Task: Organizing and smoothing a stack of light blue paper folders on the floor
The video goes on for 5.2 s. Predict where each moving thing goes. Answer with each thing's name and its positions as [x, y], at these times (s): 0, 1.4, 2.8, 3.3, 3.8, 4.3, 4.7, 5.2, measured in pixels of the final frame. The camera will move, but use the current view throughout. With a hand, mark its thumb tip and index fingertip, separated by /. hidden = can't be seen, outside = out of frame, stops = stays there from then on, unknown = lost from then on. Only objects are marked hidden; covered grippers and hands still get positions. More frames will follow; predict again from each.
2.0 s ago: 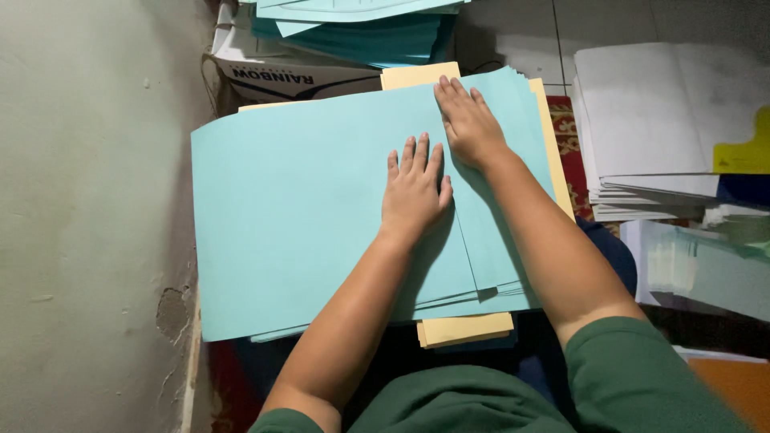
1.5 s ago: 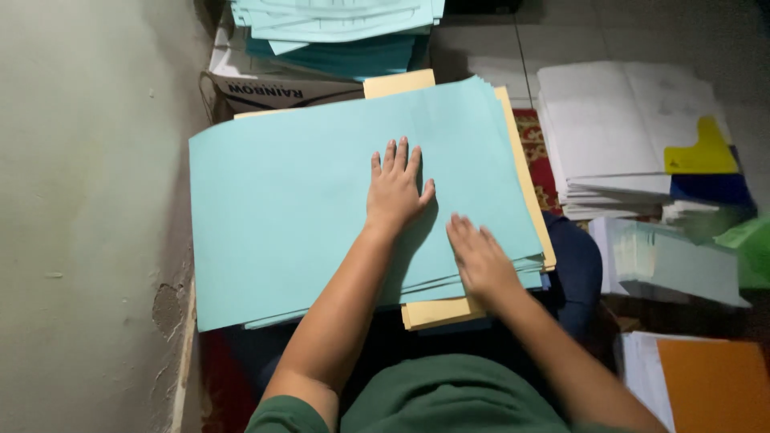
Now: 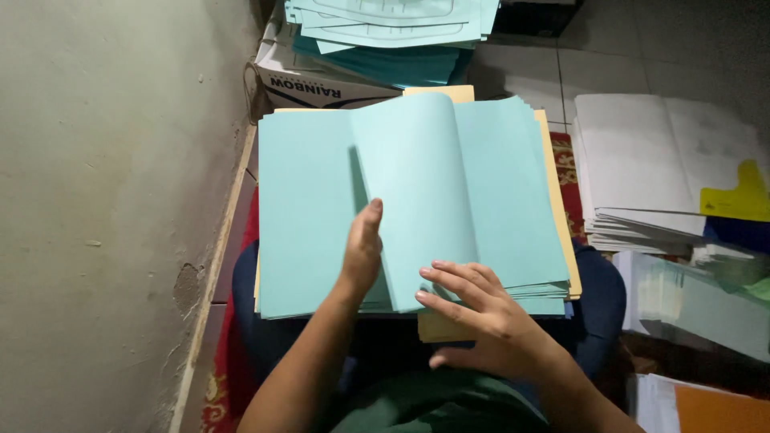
light blue paper folder: [415, 198] [406, 209] [410, 212] [405, 209] [404, 210] [408, 216] [406, 206] [411, 208]
left hand: [377, 199]/[408, 199] [426, 179]/[408, 145] [414, 171]/[400, 140] [413, 169]/[396, 140] [411, 167]/[393, 135] [412, 197]/[395, 163] [388, 252]/[351, 215] [411, 127]/[362, 93]
right hand: [427, 363]/[418, 299] [431, 198]/[445, 162] [428, 187]/[442, 153] [433, 225]/[452, 186] [417, 138]/[430, 103] [439, 205]/[452, 168] [440, 202]/[454, 167] [445, 198]/[455, 161]

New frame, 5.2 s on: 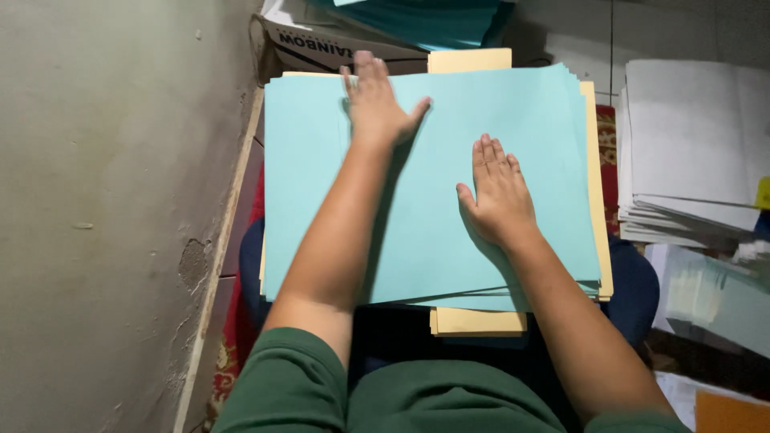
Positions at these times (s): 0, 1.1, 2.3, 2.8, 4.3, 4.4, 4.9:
left hand: [430, 100]/[376, 59] [401, 165]/[342, 133] [405, 234]/[363, 197] [421, 148]/[366, 113] [390, 130]/[365, 102] [387, 153]/[357, 124] [379, 217]/[357, 181]
right hand: [462, 184]/[477, 142] [457, 209]/[479, 167] [459, 226]/[480, 184] [440, 151]/[464, 113] [434, 123]/[451, 88] [441, 139]/[459, 102] [465, 242]/[480, 198]

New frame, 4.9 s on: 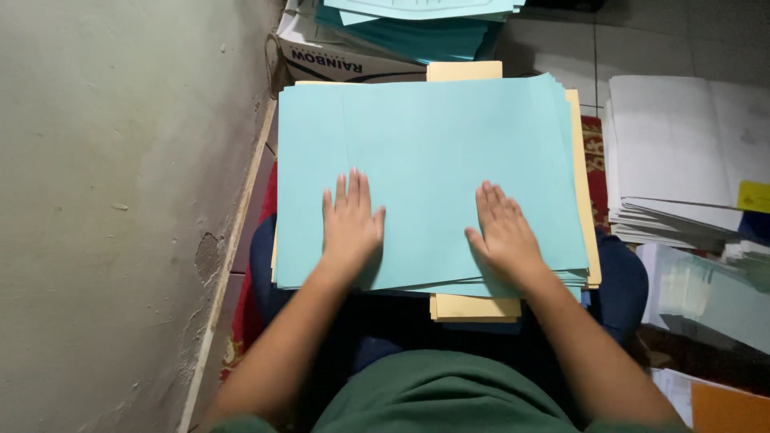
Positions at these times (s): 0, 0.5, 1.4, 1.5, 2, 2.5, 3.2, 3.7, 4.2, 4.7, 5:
light blue paper folder: [421, 190] [419, 192] [420, 194] [422, 197] [431, 205] [414, 161] [416, 175] [450, 129] outside [416, 6] [416, 6]
left hand: [384, 210]/[363, 177] [411, 113]/[408, 90] [403, 292]/[402, 249] [391, 295]/[397, 261] [414, 296]/[414, 290] [382, 284]/[392, 222] [393, 236]/[391, 241] [421, 214]/[400, 180] [418, 203]/[408, 173] [412, 206]/[409, 178] [407, 206]/[404, 179]
right hand: [464, 233]/[477, 193] [414, 133]/[423, 97] [467, 264]/[483, 235] [482, 254]/[487, 232] [508, 232]/[502, 214] [485, 255]/[457, 229] [497, 260]/[498, 270] [482, 204]/[485, 200] outside/[458, 5] [502, 166]/[498, 155] [549, 223]/[571, 204]

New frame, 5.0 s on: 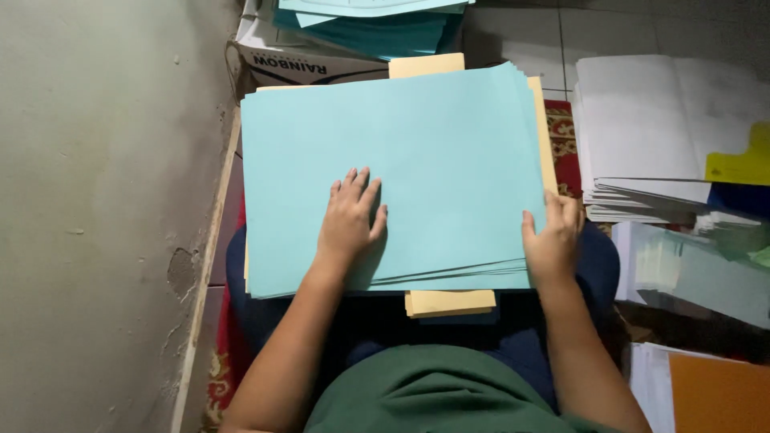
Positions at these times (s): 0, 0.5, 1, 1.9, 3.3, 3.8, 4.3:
light blue paper folder: [391, 180] [391, 179] [395, 178] [346, 184] stops
left hand: [384, 207]/[379, 180] [362, 213]/[358, 189] [254, 223]/[241, 217] [467, 193]/[468, 156] [460, 175]/[457, 142] [457, 174]/[455, 142] [458, 172]/[451, 137]
right hand: [526, 214]/[546, 194] [532, 216]/[538, 192] [533, 223]/[542, 185] [478, 248]/[468, 212] [464, 195]/[467, 160] [460, 183]/[464, 149] [458, 131]/[461, 98]

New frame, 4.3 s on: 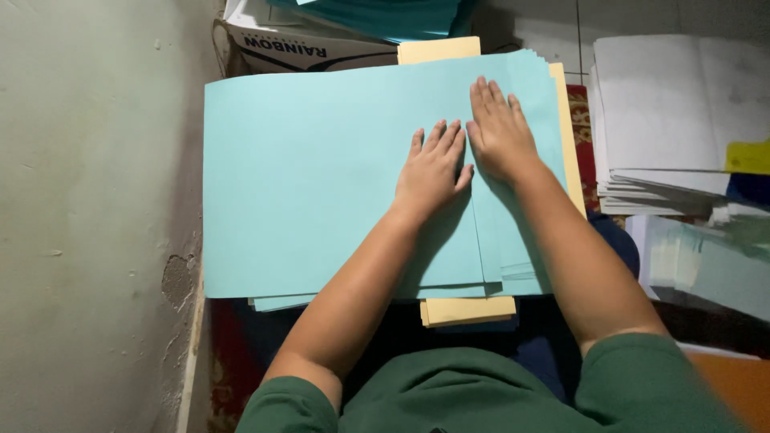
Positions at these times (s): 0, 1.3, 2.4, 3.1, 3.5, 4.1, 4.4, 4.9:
light blue paper folder: [349, 180] [353, 173] [463, 171] [403, 189] [408, 186] [397, 184] stops
left hand: [470, 168]/[462, 130] [480, 182]/[479, 141] [434, 239]/[447, 227] [350, 203]/[339, 191] [355, 201]/[334, 192] [446, 154]/[437, 120] [430, 150]/[431, 116] [431, 146]/[421, 112]
right hand: [470, 123]/[473, 85] [475, 289]/[486, 244] [634, 216]/[635, 212] [470, 267]/[476, 229] [449, 261]/[454, 214] [449, 255]/[458, 209] [435, 153]/[438, 114] [443, 163]/[447, 123]

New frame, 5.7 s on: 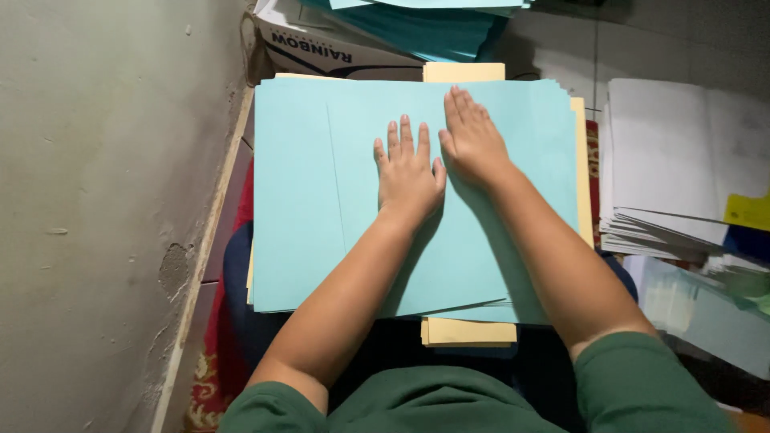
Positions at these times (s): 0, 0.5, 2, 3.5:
light blue paper folder: [411, 202] [420, 203] [415, 204] [426, 208]
left hand: [440, 163]/[424, 127] [359, 150]/[332, 116] [366, 136]/[343, 107] [354, 128]/[336, 103]
right hand: [440, 134]/[447, 98] [464, 179]/[470, 142] [437, 133]/[453, 98] [493, 188]/[494, 164]

